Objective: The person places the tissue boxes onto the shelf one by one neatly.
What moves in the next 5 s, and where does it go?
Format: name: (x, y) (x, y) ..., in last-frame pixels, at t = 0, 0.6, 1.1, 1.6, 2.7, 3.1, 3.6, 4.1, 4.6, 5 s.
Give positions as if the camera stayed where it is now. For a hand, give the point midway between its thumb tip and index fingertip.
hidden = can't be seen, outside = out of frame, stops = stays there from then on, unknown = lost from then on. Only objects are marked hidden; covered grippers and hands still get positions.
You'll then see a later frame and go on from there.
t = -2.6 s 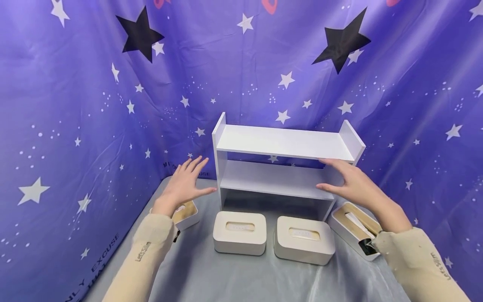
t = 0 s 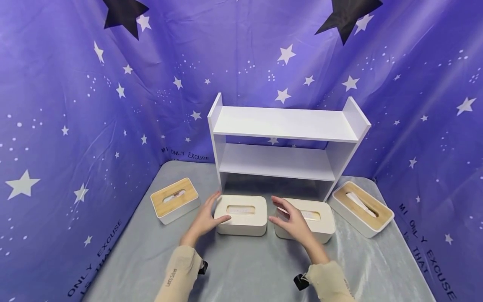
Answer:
left hand: (228, 205) (228, 209) (226, 210) (226, 209) (222, 216) (221, 215) (221, 213) (221, 212) stops
right hand: (274, 208) (268, 211) (265, 214) (264, 215) (265, 221) (265, 221) (267, 220) (270, 218) (272, 217) (273, 216)

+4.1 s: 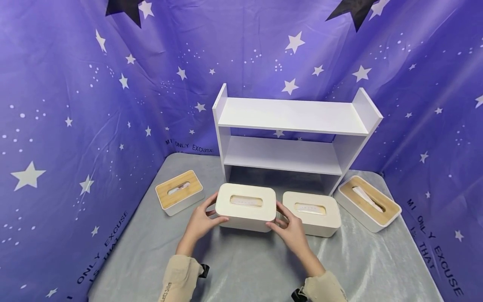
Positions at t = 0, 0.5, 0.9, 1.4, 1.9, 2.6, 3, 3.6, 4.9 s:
cream tissue box with cream lid: (246, 206) (247, 205) (248, 204) (250, 203) (252, 200) (253, 196) (253, 193) (253, 187) (260, 165)
left hand: (226, 205) (227, 204) (228, 204) (230, 202) (232, 200) (233, 196) (233, 192) (232, 187) (240, 163)
right hand: (275, 213) (277, 211) (278, 211) (281, 209) (283, 207) (284, 203) (284, 199) (283, 194) (291, 171)

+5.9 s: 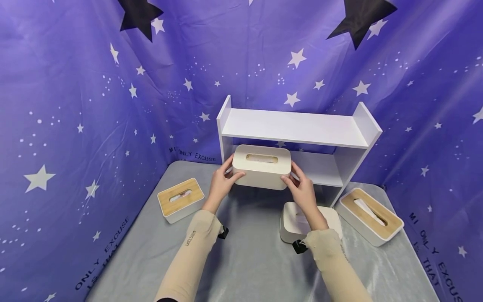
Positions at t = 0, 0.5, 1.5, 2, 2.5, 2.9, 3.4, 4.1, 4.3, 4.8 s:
cream tissue box with cream lid: (261, 166) (261, 163) (261, 160) (260, 158) (259, 157) stops
left hand: (242, 163) (242, 160) (242, 160) (241, 159) (238, 159) (238, 163) (240, 170) (246, 181) (248, 183) (251, 185)
right hand: (291, 169) (290, 166) (288, 164) (286, 162) (286, 161) (284, 160) (282, 163) (279, 171) (279, 173) (279, 177)

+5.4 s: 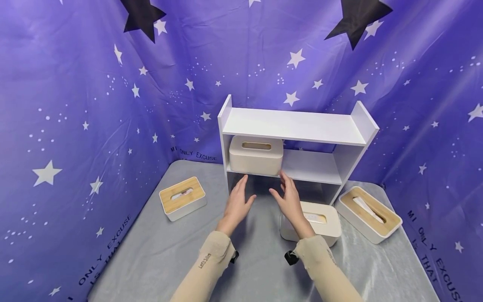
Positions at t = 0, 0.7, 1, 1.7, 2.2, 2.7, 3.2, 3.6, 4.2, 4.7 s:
left hand: (254, 185) (259, 189) (261, 191) (267, 197) (270, 202) (273, 205) (277, 210) (279, 213) (285, 217) (288, 219)
right hand: (280, 181) (282, 189) (284, 194) (289, 203) (296, 207) (305, 209) (315, 212) (323, 213) (338, 218) (343, 223)

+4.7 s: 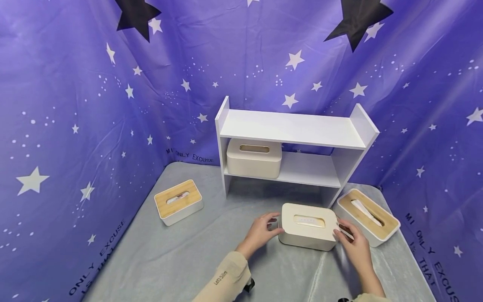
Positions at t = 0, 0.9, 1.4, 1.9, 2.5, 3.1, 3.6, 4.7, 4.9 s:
right hand: (342, 226) (344, 231) (344, 234) (343, 235) (342, 236) stops

